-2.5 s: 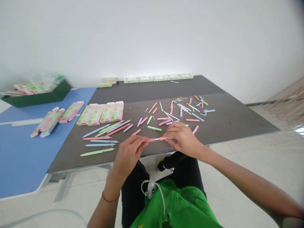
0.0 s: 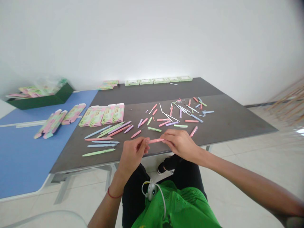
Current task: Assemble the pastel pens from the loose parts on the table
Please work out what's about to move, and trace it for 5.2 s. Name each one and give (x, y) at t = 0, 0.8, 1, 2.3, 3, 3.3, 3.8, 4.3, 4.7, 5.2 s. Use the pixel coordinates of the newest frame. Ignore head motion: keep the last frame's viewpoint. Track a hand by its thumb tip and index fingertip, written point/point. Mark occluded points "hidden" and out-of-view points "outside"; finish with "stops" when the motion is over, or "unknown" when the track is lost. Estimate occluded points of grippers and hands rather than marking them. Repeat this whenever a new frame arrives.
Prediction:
pink pen: (156, 141) (157, 143) (157, 144) (162, 137) (162, 136) (162, 136) (149, 142) (112, 159) (105, 152) (105, 154)
left hand: (150, 140)/(150, 144) (152, 144)/(152, 144) (151, 144)/(152, 141) (156, 143)/(156, 141) (156, 143)/(156, 141) (154, 142)/(154, 141) (138, 149)/(139, 147) (99, 162)/(102, 160) (96, 156)/(97, 156) (95, 159)/(95, 154)
right hand: (164, 140)/(160, 141) (164, 143)/(165, 149) (163, 146)/(167, 152) (178, 117)/(175, 132) (180, 118)/(176, 132) (180, 118)/(174, 129) (157, 140)/(156, 135) (120, 157)/(118, 160) (115, 149)/(114, 151) (125, 139)/(121, 137)

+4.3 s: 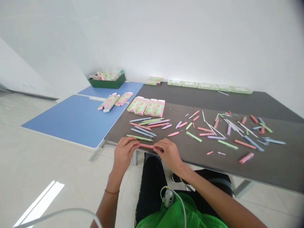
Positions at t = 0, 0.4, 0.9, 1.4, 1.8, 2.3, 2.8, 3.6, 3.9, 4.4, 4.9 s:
pink pen: (147, 146) (142, 138) (144, 140) (148, 139) stops
left hand: (139, 144)/(141, 144) (136, 138)/(136, 139) (136, 141)/(137, 136) (160, 152)/(162, 148) (181, 159)/(183, 165) (183, 159)/(182, 161) (183, 157)/(181, 160) stops
right hand: (155, 148)/(152, 150) (151, 139)/(150, 140) (164, 133)/(161, 131) (228, 157)/(235, 168) (244, 159)/(255, 177) (240, 164)/(255, 180) (243, 165)/(258, 181) stops

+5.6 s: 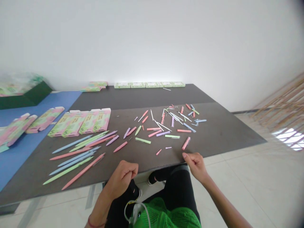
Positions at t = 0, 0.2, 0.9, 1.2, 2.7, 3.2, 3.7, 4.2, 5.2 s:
pink pen front barrel: (132, 131) (132, 131) (132, 131) (132, 131) (142, 142) (148, 165) (141, 160) (140, 157) (139, 158)
left hand: (132, 173)/(128, 180) (132, 175)/(129, 181) (132, 177)/(129, 181) (132, 177)/(129, 181) (143, 141)/(141, 143) (149, 164)/(149, 166) (140, 161)/(143, 158) (144, 158)/(147, 153) (159, 171)/(159, 176)
right hand: (184, 154)/(195, 164) (184, 154)/(197, 165) (171, 162)/(182, 166) (167, 153)/(180, 162) (167, 153)/(177, 162) (184, 137)/(180, 135) (192, 135)/(187, 131) (183, 144)/(178, 143) (187, 123)/(184, 122)

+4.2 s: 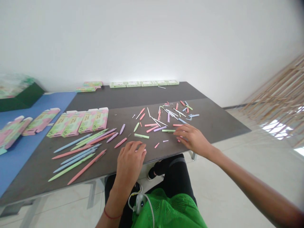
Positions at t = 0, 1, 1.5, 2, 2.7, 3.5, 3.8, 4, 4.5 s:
white ink refill: hidden hidden hidden hidden (178, 113) (189, 140) (188, 141) (188, 142) (187, 138)
small metal spring: (129, 135) (129, 135) (129, 135) (129, 135) (129, 135) hidden hidden hidden (146, 134)
left hand: (143, 151)/(146, 147) (158, 161)/(158, 166) (158, 158)/(151, 169) (158, 158)/(152, 169) (158, 158)/(151, 169) (135, 143)/(136, 143) (128, 135)/(128, 136) (128, 134)/(128, 136) (145, 136)/(148, 136)
right hand: (179, 136)/(174, 136) (181, 118)/(179, 117) (175, 114)/(174, 114) (167, 112)/(169, 109) (178, 116)/(176, 116) (187, 140)/(184, 144) (187, 141)/(184, 145) (187, 142)/(184, 146) (185, 137)/(182, 142)

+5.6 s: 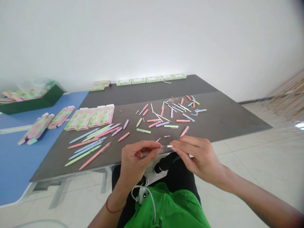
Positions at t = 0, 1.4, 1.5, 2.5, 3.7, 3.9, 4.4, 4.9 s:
left hand: (161, 149)/(161, 147) (156, 149)/(156, 148) (154, 149)/(155, 149) (157, 150)/(158, 150) (162, 152)/(160, 151) (162, 154)/(159, 150) (162, 153)/(161, 151) (165, 153)/(163, 151)
right hand: (177, 149)/(169, 149) (175, 148)/(169, 146) (177, 146)/(170, 145) (168, 151)/(163, 145) (170, 147)/(165, 151) (170, 146)/(165, 150) (169, 148)/(164, 152) (168, 148)/(165, 154)

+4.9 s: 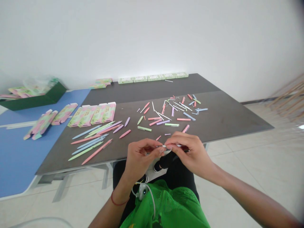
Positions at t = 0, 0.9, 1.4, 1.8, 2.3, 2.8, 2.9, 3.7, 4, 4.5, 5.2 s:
pink pen front barrel: hidden hidden hidden hidden hidden hidden (143, 143) (147, 143) (149, 144) (152, 147) (154, 150)
white ink refill: (171, 146) (171, 146) (170, 147) (170, 148) (170, 147) (170, 146) (173, 144) (170, 141) (168, 143) (162, 146) hidden
small metal spring: (161, 146) (159, 146) (157, 147) (157, 148) (157, 148) (157, 147) (161, 144) (159, 140) (158, 143) hidden hidden
left hand: (165, 149)/(163, 148) (163, 151)/(159, 147) (163, 153)/(160, 148) (162, 152)/(160, 149) (162, 152)/(160, 148) (157, 149)/(157, 145) (149, 145)/(151, 141) (143, 145)/(146, 143) (146, 146)/(149, 145) (149, 150)/(151, 148) (155, 153)/(156, 152)
right hand: (168, 144)/(165, 150) (169, 145)/(165, 149) (169, 147)/(164, 150) (169, 147)/(164, 150) (168, 147)/(164, 149) (169, 146)/(165, 148) (172, 144)/(167, 145) (169, 142)/(162, 142) (168, 143)/(162, 144) (163, 147)/(163, 147) (156, 137)/(156, 144)

